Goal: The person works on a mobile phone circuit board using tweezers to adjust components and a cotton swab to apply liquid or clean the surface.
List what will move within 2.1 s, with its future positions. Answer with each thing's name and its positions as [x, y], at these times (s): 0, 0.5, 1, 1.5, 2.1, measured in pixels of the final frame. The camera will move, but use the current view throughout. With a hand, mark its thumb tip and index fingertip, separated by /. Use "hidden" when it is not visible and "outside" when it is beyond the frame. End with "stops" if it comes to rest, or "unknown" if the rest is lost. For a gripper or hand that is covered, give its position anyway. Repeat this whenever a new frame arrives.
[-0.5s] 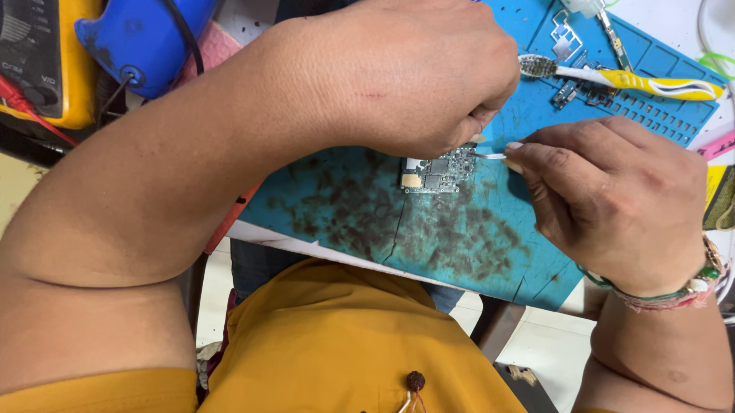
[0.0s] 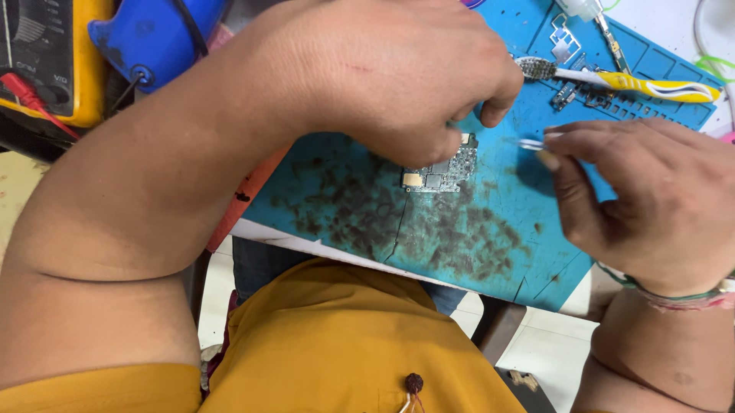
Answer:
small phone circuit board: [440, 168] [439, 159] [442, 161] [448, 164] [456, 163]
metal tweezers: [535, 146] [625, 124] [653, 150] [574, 172] [602, 177]
left hand: [442, 137]/[484, 115] [413, 172]/[460, 117] [405, 179]/[461, 93] [428, 182]/[421, 107] [431, 164]/[442, 100]
right hand: [557, 145]/[562, 142] [671, 121]/[656, 94] [632, 126]/[619, 123] [518, 144]/[527, 128] [539, 146]/[549, 129]

